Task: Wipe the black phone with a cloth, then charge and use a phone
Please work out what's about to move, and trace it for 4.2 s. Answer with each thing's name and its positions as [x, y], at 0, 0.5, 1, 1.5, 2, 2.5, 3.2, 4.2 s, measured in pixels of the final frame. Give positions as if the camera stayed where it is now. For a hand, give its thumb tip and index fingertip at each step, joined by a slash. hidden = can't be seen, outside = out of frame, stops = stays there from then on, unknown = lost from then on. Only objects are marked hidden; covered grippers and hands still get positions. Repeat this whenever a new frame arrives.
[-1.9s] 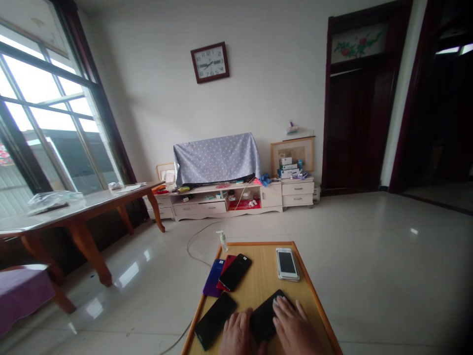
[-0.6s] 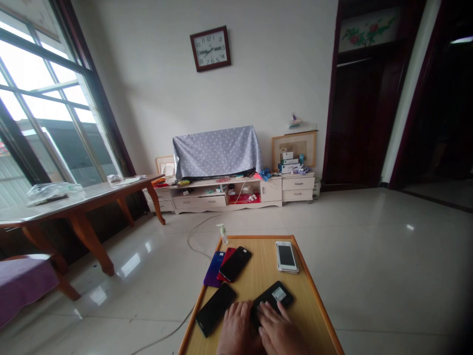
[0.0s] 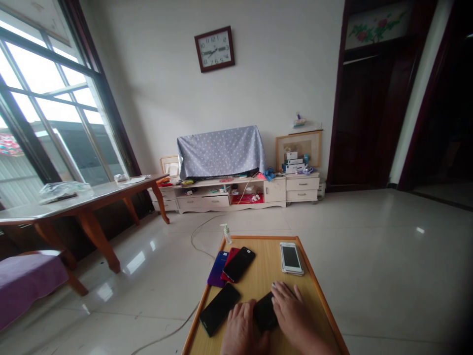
small white wiping cloth: [276, 287] [283, 287] [285, 297] [285, 298] [284, 297] [284, 294] hidden [283, 295]
right hand: [272, 303]/[267, 290] [278, 298]/[275, 284] [286, 311]/[282, 295] [285, 323]/[282, 304] [280, 319]/[278, 301] [270, 315]/[269, 299] [271, 301]/[268, 288] [288, 318]/[280, 300]

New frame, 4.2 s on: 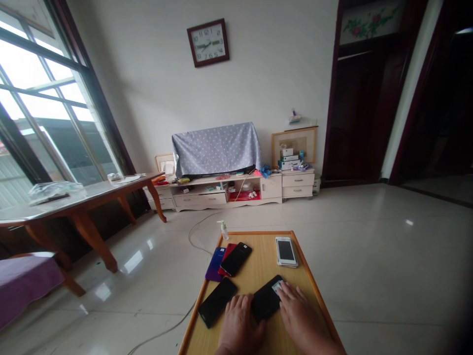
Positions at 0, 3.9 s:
small white wiping cloth: [278, 286] [287, 294]
right hand: [282, 307]/[274, 291] [288, 294]/[286, 295]

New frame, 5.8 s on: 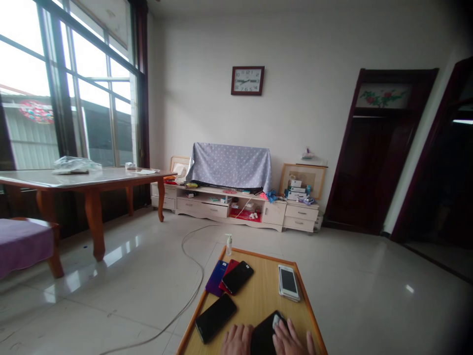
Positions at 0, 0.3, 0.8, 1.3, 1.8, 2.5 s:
small white wiping cloth: hidden hidden hidden [276, 333] [276, 322] [276, 327]

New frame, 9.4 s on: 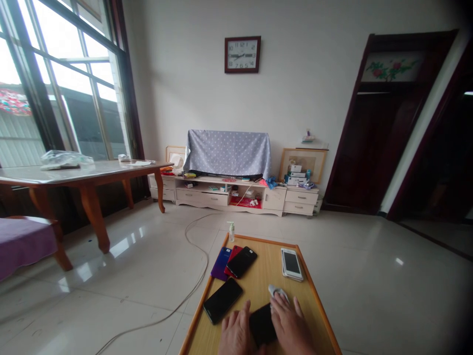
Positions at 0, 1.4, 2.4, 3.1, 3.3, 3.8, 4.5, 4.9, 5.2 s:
small white wiping cloth: [277, 294] [265, 305] [268, 318] [287, 303] [265, 312] [276, 314] [296, 293] [280, 302] [270, 303]
left hand: [258, 354]/[249, 304] [256, 339]/[250, 308] [260, 346]/[252, 309] [260, 347]/[252, 310] [257, 341]/[253, 310] [266, 340]/[258, 309] [277, 340]/[269, 307] [275, 338]/[268, 308] [272, 338]/[265, 310]
right hand: [272, 310]/[267, 299] [260, 328]/[258, 311] [267, 347]/[262, 330] [272, 320]/[272, 308] [258, 341]/[257, 322] [274, 348]/[269, 324] [291, 309]/[286, 298] [280, 324]/[271, 309] [268, 331]/[263, 311]

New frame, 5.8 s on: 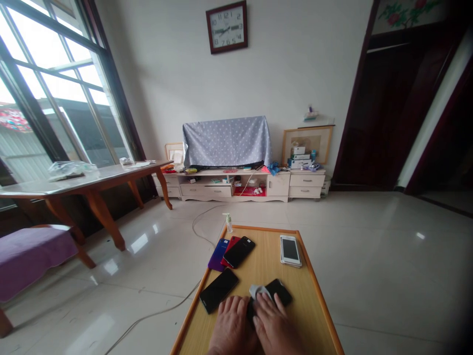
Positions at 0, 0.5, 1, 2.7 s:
small white wiping cloth: [259, 292] [254, 293] [250, 307] hidden
left hand: [255, 330]/[250, 303] [252, 328]/[246, 298] [242, 326]/[240, 296] [239, 328]/[241, 308]
right hand: [256, 318]/[252, 299] [248, 313]/[247, 298] [240, 339]/[239, 319] unknown

